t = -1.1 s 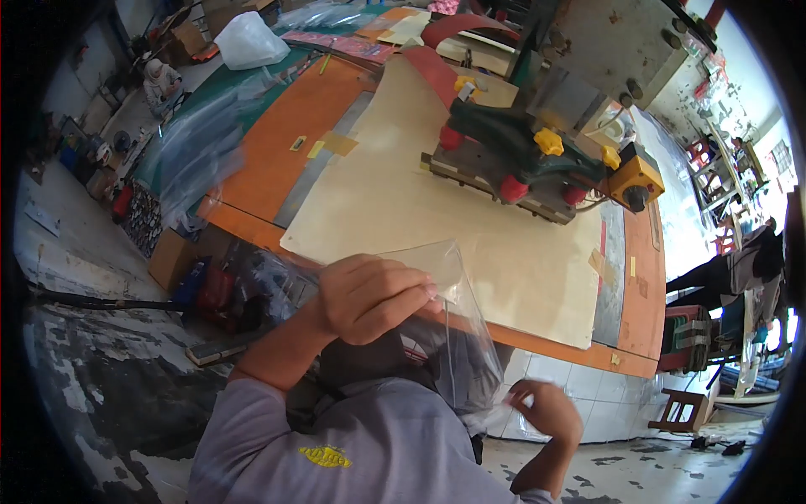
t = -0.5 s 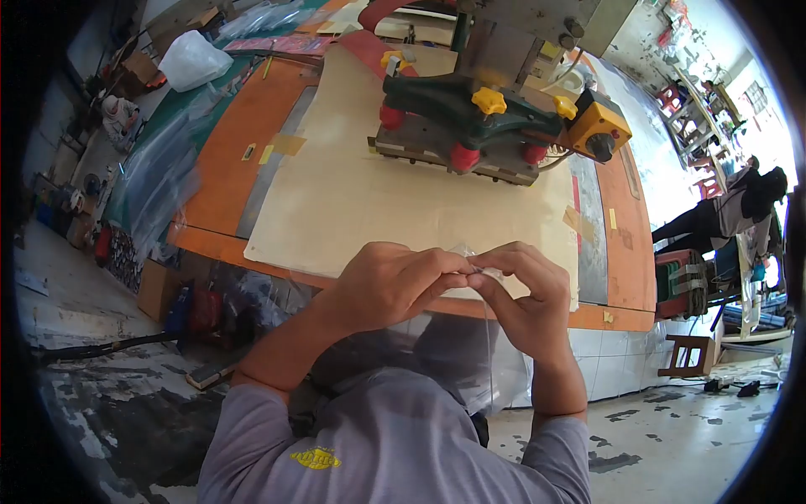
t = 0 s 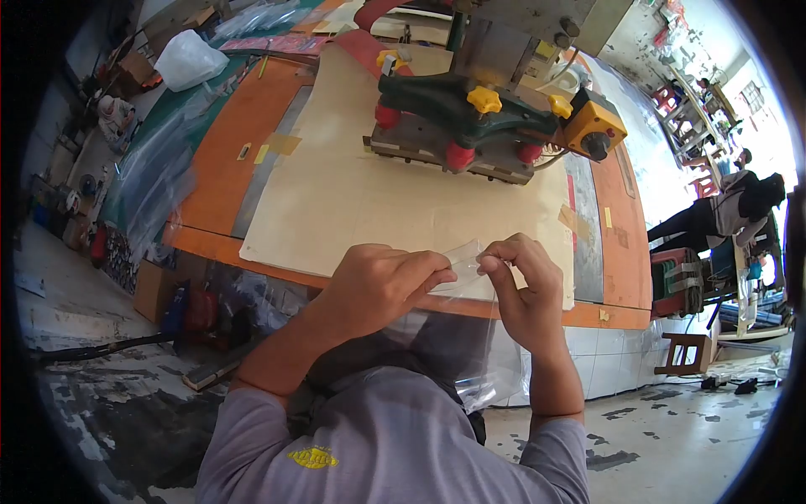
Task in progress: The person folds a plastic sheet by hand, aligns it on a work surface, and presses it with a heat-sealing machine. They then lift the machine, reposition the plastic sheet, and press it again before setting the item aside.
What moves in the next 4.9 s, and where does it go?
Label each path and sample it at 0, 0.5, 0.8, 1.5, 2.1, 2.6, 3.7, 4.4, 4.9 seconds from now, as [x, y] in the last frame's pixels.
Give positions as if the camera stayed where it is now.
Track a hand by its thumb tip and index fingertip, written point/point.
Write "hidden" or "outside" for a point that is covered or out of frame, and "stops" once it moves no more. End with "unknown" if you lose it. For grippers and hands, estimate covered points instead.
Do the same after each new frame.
clear plastic sheet: [460, 328] [456, 289] [445, 272] [429, 269] [426, 272] [422, 271] [439, 269] stops
left hand: [445, 279]/[437, 271] [388, 221]/[369, 205] [380, 195]/[378, 200] [371, 187]/[384, 187] [364, 185]/[376, 185] [360, 188]/[374, 169] [362, 186]/[365, 165] [353, 180]/[351, 159] [353, 180]/[351, 159]
right hand: [481, 263]/[487, 258] [571, 205]/[559, 211] [547, 210]/[537, 216] [537, 216]/[536, 202] [535, 240]/[537, 239] [538, 239]/[546, 239] [550, 247]/[560, 246] [553, 218]/[550, 220] [550, 222]/[545, 220]

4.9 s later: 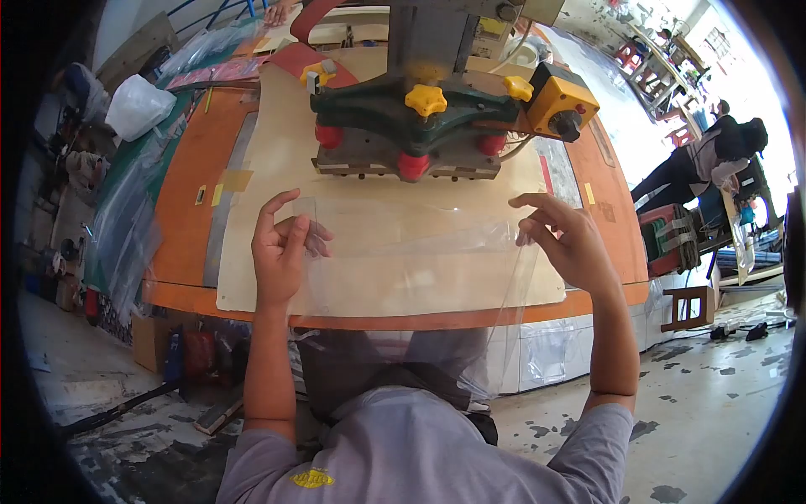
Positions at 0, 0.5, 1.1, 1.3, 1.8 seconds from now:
clear plastic sheet: [411, 290] [409, 290] [405, 288] [404, 288] [399, 276]
left hand: [303, 214]/[298, 190] [304, 217]/[298, 192] [313, 213]/[307, 193] [319, 210]/[314, 188] [308, 207]/[302, 184]
right hand: [525, 223]/[519, 220] [520, 222]/[521, 225] [506, 214]/[500, 208] [490, 208]/[486, 201] [494, 225]/[494, 215]

